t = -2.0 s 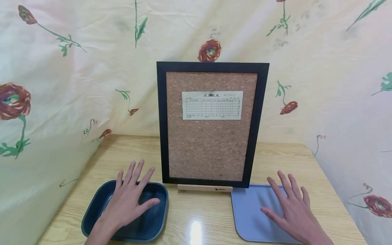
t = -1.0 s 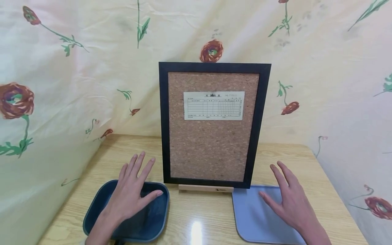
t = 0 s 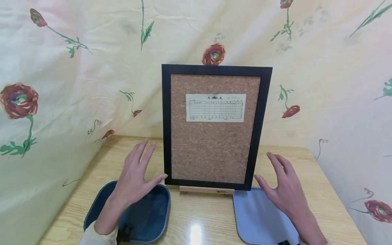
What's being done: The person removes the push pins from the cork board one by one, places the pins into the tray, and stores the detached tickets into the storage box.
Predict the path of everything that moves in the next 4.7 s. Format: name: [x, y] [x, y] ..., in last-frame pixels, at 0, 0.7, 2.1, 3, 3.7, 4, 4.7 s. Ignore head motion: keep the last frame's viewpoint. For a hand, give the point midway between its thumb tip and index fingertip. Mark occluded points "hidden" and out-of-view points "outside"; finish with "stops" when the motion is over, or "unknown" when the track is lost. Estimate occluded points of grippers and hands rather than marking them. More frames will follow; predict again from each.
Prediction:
left hand: [169, 159] [169, 150] [172, 136] [176, 128] [180, 123] [181, 121] [182, 117]
right hand: [268, 165] [263, 155] [250, 138] [245, 128] [240, 121] [238, 119] [232, 113]

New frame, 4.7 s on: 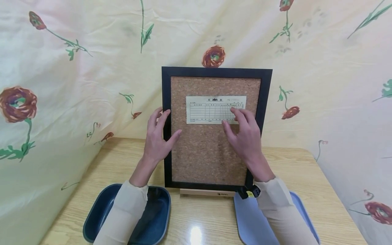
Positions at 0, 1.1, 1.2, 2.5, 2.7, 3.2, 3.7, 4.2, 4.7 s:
left hand: [182, 119] [188, 114] [189, 114] [195, 111] [194, 110] [195, 111] [195, 111] [193, 109] [193, 108]
right hand: [233, 115] [228, 110] [227, 109] [222, 103] [222, 103] [222, 102] [221, 101] stops

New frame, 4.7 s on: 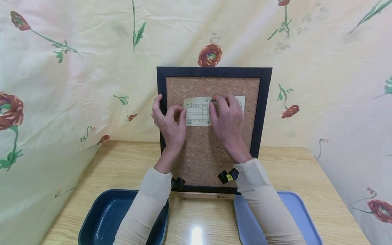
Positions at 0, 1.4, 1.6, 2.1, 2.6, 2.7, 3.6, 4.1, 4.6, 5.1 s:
white printed paper ticket: [212, 111] [212, 111] [212, 111] [212, 112] [211, 116] [211, 116] [211, 117] [209, 126] [206, 126] [203, 127]
right hand: [219, 99] [218, 102] [218, 102] [220, 103] [221, 104] [221, 103] [221, 104] [221, 106] [225, 110] [231, 116]

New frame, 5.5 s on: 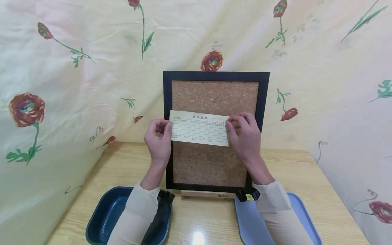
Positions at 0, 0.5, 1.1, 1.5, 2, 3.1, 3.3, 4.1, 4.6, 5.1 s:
white printed paper ticket: [200, 129] [195, 132] [188, 137] [183, 141] [178, 146] [165, 159] [163, 161] [153, 176] [147, 184] [141, 193]
small metal push pin: hidden [230, 124] [236, 132] [240, 137] [244, 144] [254, 160] [256, 161] [265, 176] [271, 185] [273, 192]
left hand: [176, 122] [170, 126] [161, 131] [157, 136] [152, 142] [140, 156] [138, 158] [128, 173] [123, 182] [117, 191]
right hand: [235, 121] [240, 126] [245, 133] [248, 138] [252, 145] [263, 160] [265, 163] [274, 178] [278, 187] [281, 195]

